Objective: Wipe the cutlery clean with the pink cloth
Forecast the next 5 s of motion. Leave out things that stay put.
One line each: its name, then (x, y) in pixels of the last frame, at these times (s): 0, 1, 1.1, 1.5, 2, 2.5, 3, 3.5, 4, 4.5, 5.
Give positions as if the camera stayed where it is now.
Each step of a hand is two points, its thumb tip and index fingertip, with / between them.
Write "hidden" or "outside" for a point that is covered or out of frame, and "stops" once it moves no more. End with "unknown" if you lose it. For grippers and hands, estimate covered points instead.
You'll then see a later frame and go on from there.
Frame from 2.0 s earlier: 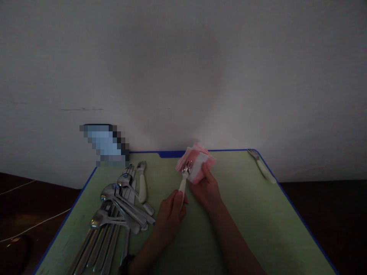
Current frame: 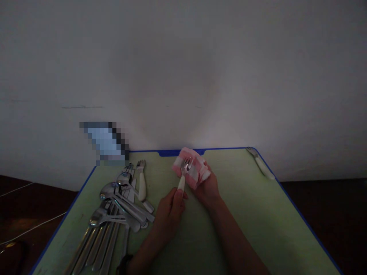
pink and white cloth: (191, 167) (187, 169) (187, 169) (187, 169) (186, 169) (189, 168) (186, 175) (191, 170) (189, 173) (191, 170) (187, 174)
small fork with white handle: (182, 180) (185, 185) (185, 185) (184, 186) (183, 186) (185, 184) (183, 190) stops
left hand: (182, 188)/(186, 200) (186, 194)/(189, 202) (185, 193)/(190, 203) (184, 192)/(189, 201) (183, 190)/(187, 203) (188, 191)/(188, 202) (188, 194)/(187, 205) (193, 198)/(189, 207) (189, 196)/(189, 205) (188, 197)/(190, 201) (189, 197)/(189, 206)
right hand: (201, 159)/(191, 158) (190, 163)/(184, 169) (191, 164)/(188, 170) (186, 168)/(184, 170) (186, 170)/(185, 170) (189, 169)/(188, 169) (186, 176)/(187, 177) (189, 169)/(188, 169) (185, 178)/(183, 170) (198, 164)/(190, 166) (185, 172)/(183, 173)

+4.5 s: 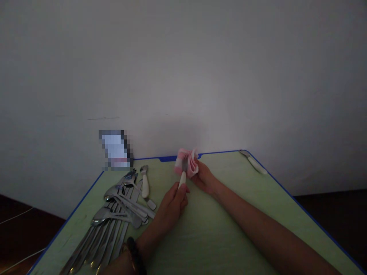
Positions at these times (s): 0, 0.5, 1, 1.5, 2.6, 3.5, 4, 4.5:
left hand: (186, 182)/(188, 192) (187, 185)/(187, 196) (187, 186)/(191, 191) (190, 192)/(189, 204) (191, 191)/(188, 207) (190, 191)/(188, 208) (192, 196)/(191, 208) (189, 190)/(187, 208)
right hand: (193, 156)/(186, 160) (182, 164)/(181, 167) (188, 157)/(187, 160) (186, 161)/(186, 162) (192, 152)/(190, 156) (187, 158)/(186, 164) (185, 162)/(183, 165) (184, 164)/(184, 171)

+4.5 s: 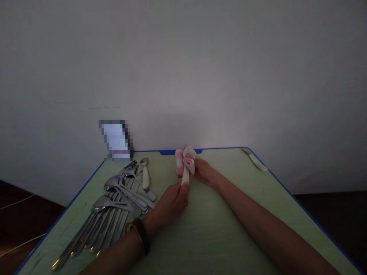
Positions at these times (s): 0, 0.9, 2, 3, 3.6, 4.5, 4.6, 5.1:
pink and white cloth: (185, 161) hidden (192, 157) (187, 160) (188, 158) stops
small fork with white handle: (186, 172) (190, 173) (190, 173) (186, 164) (188, 168) (188, 167) stops
left hand: (190, 182)/(187, 200) (194, 189)/(189, 203) (191, 181)/(192, 193) (187, 178)/(188, 190) (191, 181)/(188, 197) (190, 179)/(186, 195) stops

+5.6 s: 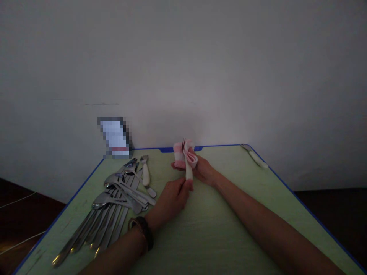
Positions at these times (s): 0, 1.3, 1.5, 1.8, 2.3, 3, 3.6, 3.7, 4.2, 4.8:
pink and white cloth: (186, 155) (189, 155) (188, 156) (186, 157) (192, 155) (190, 155) (191, 155) (191, 154) (192, 162) (191, 145)
small fork with white handle: (188, 164) (191, 163) (190, 162) (187, 160) (192, 161) (190, 158) (191, 156) (191, 155) (192, 160) (193, 144)
left hand: (192, 179)/(192, 191) (193, 179)/(190, 194) (192, 178)/(191, 193) (189, 175)/(189, 189) (189, 177)/(190, 187) (191, 177)/(190, 185) (187, 176)/(187, 186) (186, 175)/(187, 185) (185, 172)/(182, 172) (163, 98)/(154, 97)
right hand: (186, 150)/(179, 152) (188, 149)/(185, 152) (187, 150)/(183, 155) (185, 153)/(181, 158) (190, 147)/(187, 149) (189, 148)/(186, 149) (189, 148)/(186, 150) (190, 147)/(187, 149) (189, 159)/(190, 169) (194, 157)/(193, 156)

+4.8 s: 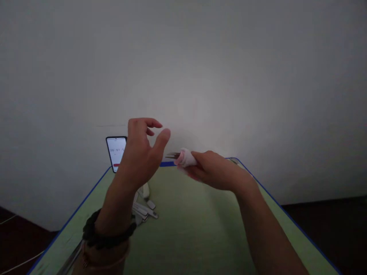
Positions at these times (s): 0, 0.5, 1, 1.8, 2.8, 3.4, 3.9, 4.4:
pink and white cloth: (185, 159) (184, 165) (188, 161) (194, 165) (185, 164) (183, 163) (199, 158) (183, 168)
small fork with white handle: (187, 158) (184, 164) (187, 160) (184, 162) (184, 162) (182, 162) (178, 157) (183, 166)
left hand: (166, 129)/(160, 127) (172, 156)/(168, 174) (180, 155)/(172, 175) (176, 151)/(167, 171) (177, 158)/(173, 170) (176, 158)/(167, 175) (157, 153)/(149, 171) (180, 165)/(172, 186)
right hand: (187, 168)/(187, 167) (186, 173)/(188, 174) (186, 172)/(190, 175) (192, 168)/(197, 170) (186, 172)/(181, 171) (177, 174)/(178, 175) (192, 166)/(192, 166) (180, 181)/(179, 180)

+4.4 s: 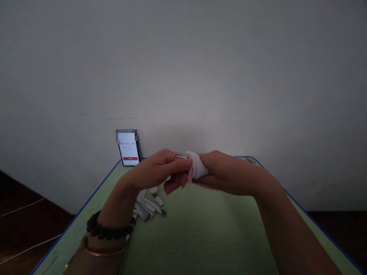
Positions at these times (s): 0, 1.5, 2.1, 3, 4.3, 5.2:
pink and white cloth: (196, 166) (207, 170) (213, 173) (207, 169) (203, 169) (203, 165)
small fork with white handle: (198, 163) (206, 166) (201, 168) (201, 164) (201, 165) (200, 162)
left hand: (194, 162)/(185, 186) (198, 161)/(186, 176) (187, 157)/(178, 173) (186, 155)/(175, 171) (197, 159)/(185, 176) (190, 156)/(175, 171)
right hand: (193, 180)/(192, 179) (193, 172)/(214, 182) (200, 169)/(207, 184) (198, 175)/(201, 178) (191, 176)/(202, 182) (194, 174)/(202, 179)

